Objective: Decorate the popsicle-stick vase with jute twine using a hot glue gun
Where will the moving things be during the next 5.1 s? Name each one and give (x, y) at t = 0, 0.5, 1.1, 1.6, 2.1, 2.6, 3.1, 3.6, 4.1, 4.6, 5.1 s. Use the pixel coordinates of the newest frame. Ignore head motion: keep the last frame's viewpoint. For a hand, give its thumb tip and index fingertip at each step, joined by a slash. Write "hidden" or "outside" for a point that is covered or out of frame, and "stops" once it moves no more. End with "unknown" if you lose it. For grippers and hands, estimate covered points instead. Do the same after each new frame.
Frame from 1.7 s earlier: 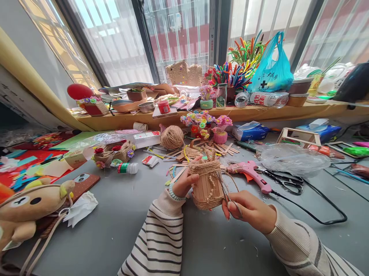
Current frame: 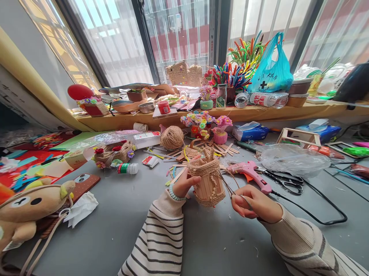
right hand: (231, 197)/(243, 216) (229, 198)/(241, 215) (226, 198)/(242, 211) (228, 196)/(245, 211) (226, 196)/(244, 211) (227, 196)/(242, 211) (226, 197)/(245, 207) (225, 202)/(244, 212) (230, 197)/(245, 211) (230, 198)/(248, 207) (228, 199)/(248, 204)

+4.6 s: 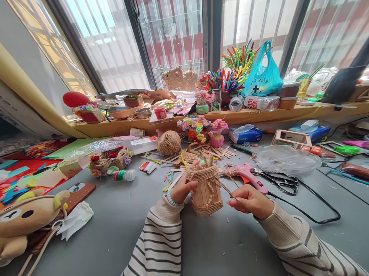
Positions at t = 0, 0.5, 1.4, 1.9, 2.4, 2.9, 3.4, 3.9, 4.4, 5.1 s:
popsicle-stick vase with twine: (206, 189) (205, 189) (205, 190) (206, 190) (205, 189) (205, 189) (205, 192) (205, 192) (204, 192) (186, 169)
length of jute twine: (232, 180) (230, 180) (230, 181) (231, 181) (230, 181) (230, 182) (233, 178) (232, 180) (231, 181) (217, 181)
left hand: (196, 183)/(202, 160) (196, 181)/(201, 159) (197, 183)/(201, 160) (196, 182)/(200, 159) (196, 182)/(199, 159) (196, 183)/(201, 159) (197, 184)/(203, 160) (196, 184)/(202, 160) (195, 183)/(201, 161) (173, 164)/(185, 157)
right hand: (226, 201)/(245, 210) (225, 202)/(244, 207) (226, 202)/(242, 213) (226, 200)/(242, 211) (224, 201)/(242, 209) (225, 201)/(241, 214) (228, 201)/(243, 215) (226, 201)/(243, 210) (226, 200)/(243, 210) (221, 197)/(231, 198)

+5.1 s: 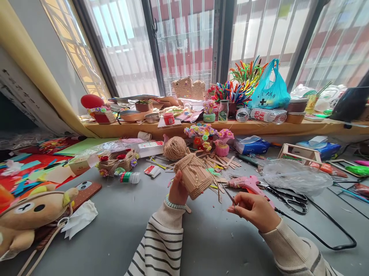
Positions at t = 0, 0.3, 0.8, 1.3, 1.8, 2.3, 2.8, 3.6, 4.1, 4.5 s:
popsicle-stick vase with twine: (193, 176) (184, 170) (191, 173) (201, 182) (211, 200) (212, 201) (212, 200) (215, 198) (224, 198) (224, 201)
small metal scissors: (231, 199) (224, 209) (225, 208) (230, 214) stops
length of jute twine: (221, 216) (212, 228) (196, 251) stops
left hand: (180, 170)/(192, 163) (169, 166)/(179, 158) (180, 167)/(185, 160) (190, 174)/(198, 167) (202, 191)/(207, 168) (204, 192)/(208, 168) (205, 192)/(207, 168) (209, 191)/(202, 167) (226, 194)/(203, 165) (217, 190)/(201, 166)
right hand: (227, 209)/(238, 210) (229, 219)/(232, 219) (232, 216)/(231, 213) (232, 195)/(232, 199) (236, 204)/(224, 187) (237, 205)/(222, 185) (237, 204)/(225, 183) (229, 201)/(226, 181) (232, 193)/(234, 182) (234, 191)/(233, 183)

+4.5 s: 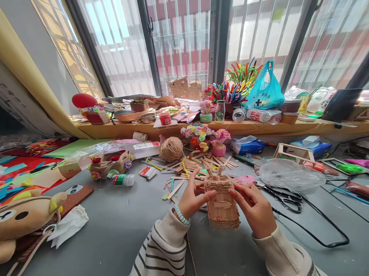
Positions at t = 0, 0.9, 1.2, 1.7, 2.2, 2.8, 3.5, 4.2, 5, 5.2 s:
left hand: (215, 191)/(198, 167) (217, 195)/(204, 168) (212, 190)/(201, 167) (216, 195)/(201, 167) (211, 195)/(207, 175) (208, 199)/(205, 176) (212, 220)/(213, 172) (210, 227)/(211, 174) (205, 192)/(203, 169) (204, 188)/(202, 171)
right hand: (231, 191)/(231, 184) (230, 191)/(231, 184) (229, 192)/(228, 181) (227, 195)/(227, 181) (229, 196)/(232, 182) (231, 199)/(228, 183) (234, 214)/(223, 184) (226, 226)/(223, 186) (230, 202)/(225, 180) (228, 202)/(225, 179)

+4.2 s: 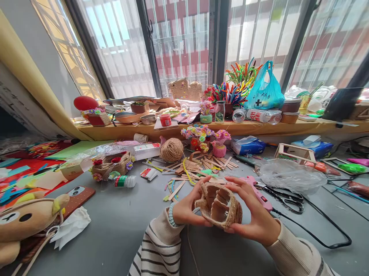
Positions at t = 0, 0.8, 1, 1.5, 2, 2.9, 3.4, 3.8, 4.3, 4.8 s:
left hand: (211, 229)/(211, 175) (206, 194)/(203, 171) (204, 189)/(202, 172) (204, 189)/(202, 171) (220, 202)/(203, 167) (202, 198)/(200, 167) (210, 192)/(197, 166) (215, 196)/(198, 165) (204, 183)/(200, 168) (204, 187)/(201, 173)
right hand: (226, 227)/(223, 187) (230, 203)/(225, 181) (228, 203)/(225, 180) (230, 196)/(226, 181) (227, 198)/(231, 186) (232, 202)/(226, 185) (225, 202)/(226, 183) (225, 199)/(228, 186) (230, 195)/(231, 186) (231, 195)/(230, 185)

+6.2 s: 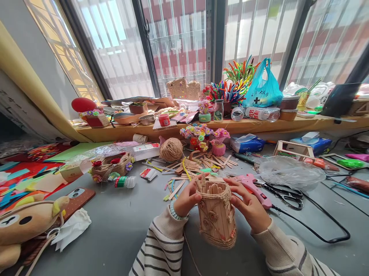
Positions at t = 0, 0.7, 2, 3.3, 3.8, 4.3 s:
popsicle-stick vase with twine: (217, 213) (213, 206) (211, 200) stops
pink hot glue gun: (250, 183) (250, 183) (245, 183) (250, 175) stops
left hand: (200, 196)/(211, 174) (203, 184)/(207, 170) (198, 177)/(200, 175) stops
right hand: (228, 196)/(223, 192) (227, 198)/(228, 194) (245, 187)/(252, 184) (250, 182)/(259, 177) stops

